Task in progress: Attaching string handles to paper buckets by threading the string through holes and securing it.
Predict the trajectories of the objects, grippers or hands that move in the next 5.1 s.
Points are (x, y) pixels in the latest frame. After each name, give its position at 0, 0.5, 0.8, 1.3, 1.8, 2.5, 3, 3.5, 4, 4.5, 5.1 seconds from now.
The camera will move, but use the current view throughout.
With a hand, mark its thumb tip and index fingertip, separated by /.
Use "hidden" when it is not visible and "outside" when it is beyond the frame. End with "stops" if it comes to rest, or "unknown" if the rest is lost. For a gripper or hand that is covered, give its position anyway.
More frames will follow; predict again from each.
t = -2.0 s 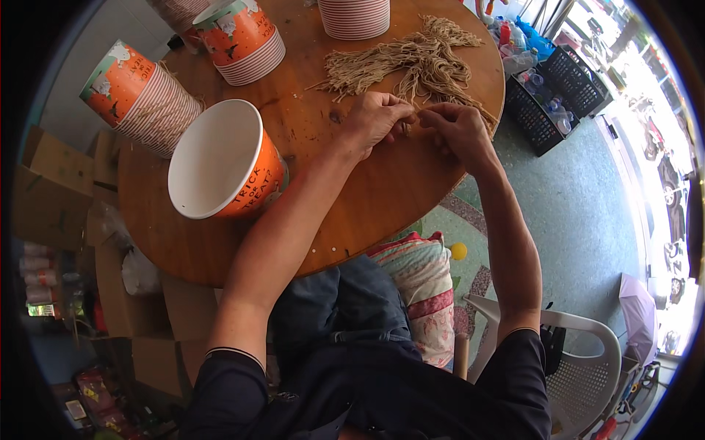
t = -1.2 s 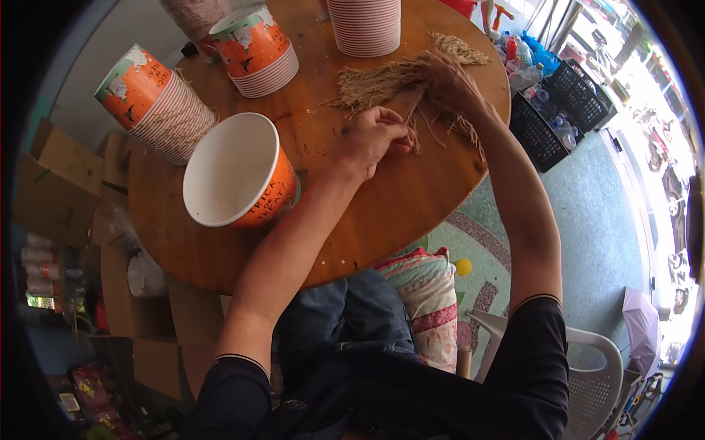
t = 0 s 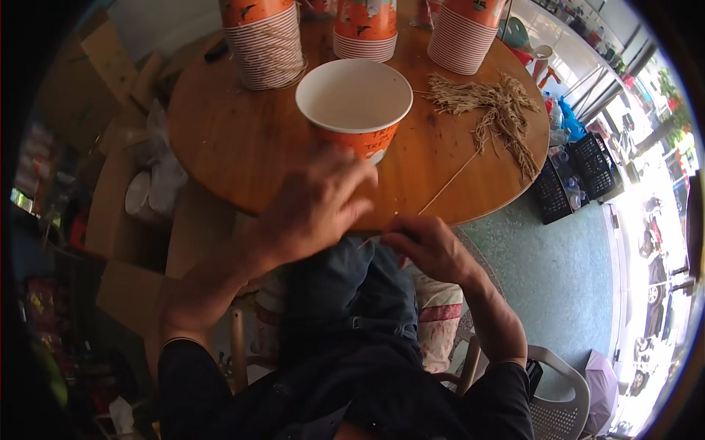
orange Halloween paper bucket: (355, 108) (362, 224) (338, 306) (321, 333) (320, 321) (328, 325) (328, 325) (327, 332) stops
single piece of twine: (443, 189) (465, 222) (455, 246) (421, 266) (408, 295) (350, 336) (347, 335) hidden hidden hidden hidden
left hand: (365, 206)/(367, 180) (302, 235)/(304, 214) (280, 306)/(286, 307) (319, 318)/(308, 299) (318, 332)/(305, 320) (337, 344)/(323, 321) (340, 347)/(330, 323) (340, 350)/(350, 337) (338, 346)/(338, 346) (329, 342)/(328, 346) (312, 331)/(317, 315)
right hand: (386, 242)/(384, 243) (478, 240)/(467, 246) (381, 262)/(372, 262) (344, 292)/(343, 290) (352, 333)/(357, 330) (359, 338)/(363, 340) (360, 335)/(360, 337) (357, 345)/(357, 340) (355, 350)/(355, 345) (360, 350)/(346, 348) (355, 344)/(356, 345)

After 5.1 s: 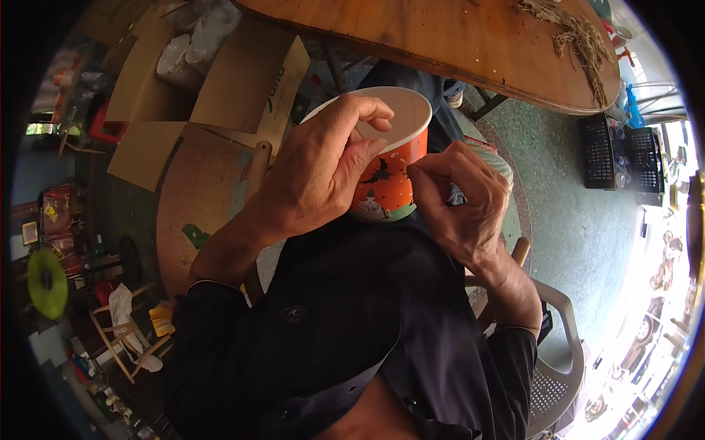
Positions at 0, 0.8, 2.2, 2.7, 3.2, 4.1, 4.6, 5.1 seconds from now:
orange Halloween paper bucket: (381, 156) (381, 156) (369, 151) (379, 157) (383, 152) (387, 164) stops
single piece of twine: hidden hidden (428, 178) (409, 153) (419, 135) (473, 152) (466, 145) (461, 147)
left hand: (370, 137)/(384, 114) (371, 132)/(398, 118) (389, 162)/(396, 161) (396, 130)/(400, 140) (415, 142)/(418, 139) (460, 174)/(451, 166) (459, 155)/(444, 159) (457, 152)/(445, 153)
right hand: (418, 171)/(422, 169) (410, 173)/(413, 169) (425, 184)/(433, 150) (416, 167)/(410, 163) (421, 158)/(413, 156) (512, 163)/(498, 158) (451, 188)/(461, 159) (460, 180)/(458, 175)

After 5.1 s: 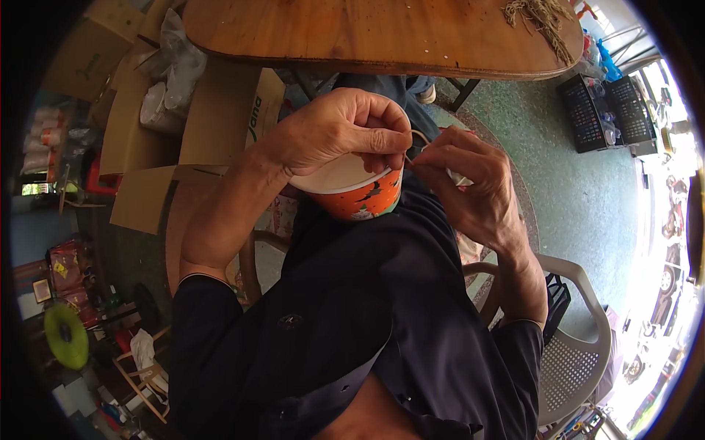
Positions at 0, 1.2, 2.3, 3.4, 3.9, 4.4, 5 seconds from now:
orange Halloween paper bucket: (354, 167) (364, 159) (362, 160) (367, 153) stops
single piece of twine: (416, 136) (414, 166) (408, 165) (417, 160) (419, 162) (413, 153) (414, 154)
left hand: (412, 142)/(403, 146) (405, 163)/(410, 156) (405, 154)/(397, 147) (407, 156)/(406, 149) (413, 155)/(416, 129) (407, 138)/(405, 117) (407, 140)/(401, 122)
right hand: (425, 169)/(420, 164) (421, 168)/(415, 158) (412, 172)/(411, 169) (422, 165)/(421, 159) (423, 164)/(423, 158) (414, 171)/(429, 155) (432, 159)/(435, 154)

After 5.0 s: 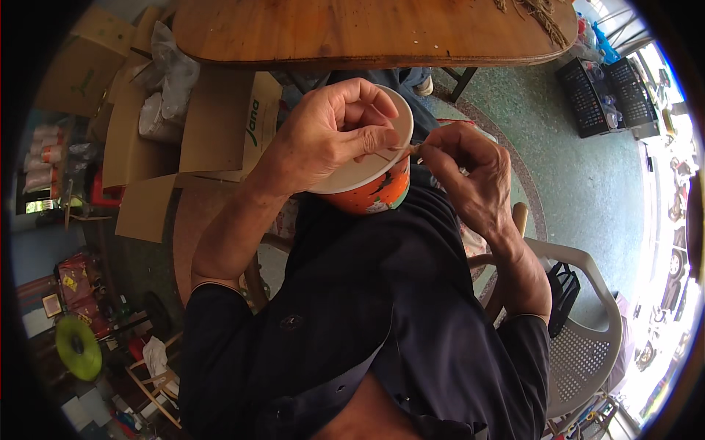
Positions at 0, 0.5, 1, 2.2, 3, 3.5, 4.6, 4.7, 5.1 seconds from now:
orange Halloween paper bucket: (360, 154) (357, 145) (360, 137) (395, 123) (365, 125) (363, 158) (355, 155) (355, 148) (361, 152)
single piece of twine: (408, 148) (430, 152) (450, 156) (446, 123) (409, 124) (499, 97) (373, 93) (407, 150) (388, 97)
left hand: (398, 134)/(392, 117) (420, 164)/(421, 151) (410, 164)/(409, 162) (305, 137)/(333, 145) (392, 187)/(406, 168) (327, 167)/(336, 146) (349, 137)/(361, 104) (351, 142)/(362, 107) (359, 157)/(373, 120)
right hand: (427, 152)/(429, 148) (442, 148)/(442, 148) (478, 135)/(463, 160) (570, 100)/(553, 113) (439, 113)/(430, 126) (604, 143)/(603, 125) (448, 160)/(444, 175) (424, 170)/(425, 183) (399, 172)/(405, 187)

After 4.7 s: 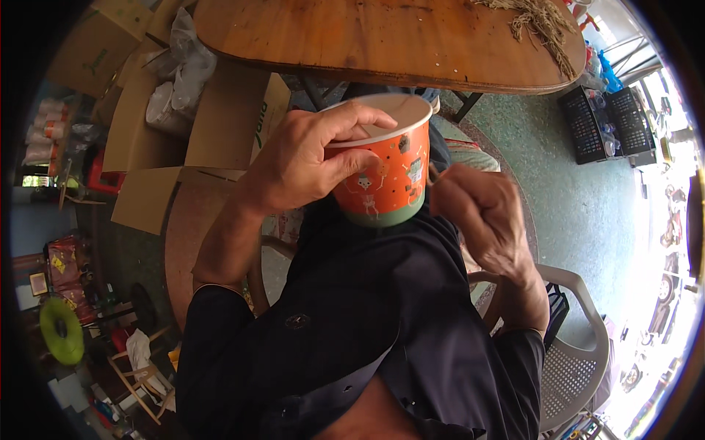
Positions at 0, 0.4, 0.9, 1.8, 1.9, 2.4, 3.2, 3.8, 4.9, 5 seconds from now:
orange Halloween paper bucket: (379, 161) (383, 165) (384, 166) (385, 167) (386, 167) (379, 167) (381, 169) (396, 167) stops
single piece of twine: (431, 167) (414, 115) (415, 117) (408, 118) (408, 118) (395, 116) (435, 161) (454, 156) (428, 169) (428, 169)
left hand: (376, 154)/(390, 122) (379, 169)/(397, 136) (382, 173)/(403, 142) (400, 174)/(410, 171) (402, 176)/(408, 174) (391, 172)/(393, 172) (410, 142)/(413, 155) (440, 174)/(437, 176) (426, 155)/(422, 156) (422, 149)/(419, 146)
right hand: (445, 187)/(443, 200) (417, 187)/(421, 202) (410, 187)/(416, 201) (410, 194)/(411, 201) (410, 195)/(412, 202) (423, 207)/(428, 204) (444, 153)/(444, 145) (457, 151)/(453, 139) (441, 185)/(440, 180) (443, 192)/(443, 189)

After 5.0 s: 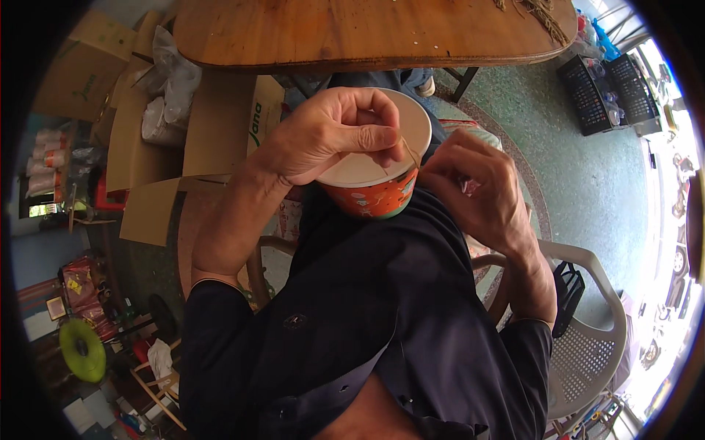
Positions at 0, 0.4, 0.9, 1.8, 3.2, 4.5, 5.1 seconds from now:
single piece of twine: (411, 153) (413, 169) (421, 165) (397, 152) (386, 124) (389, 131) (391, 142)
left hand: (399, 133)/(398, 130) (410, 174)/(414, 151) (413, 170)/(414, 155) (395, 148)/(395, 141) (386, 148)/(391, 142) (382, 153)/(384, 140) (380, 141)/(372, 115)
right hand: (431, 176)/(431, 173) (428, 176)/(429, 169) (425, 174)/(420, 118) (422, 154)/(400, 124) (397, 166)/(402, 156) (408, 165)/(408, 157) (402, 160)/(405, 148)

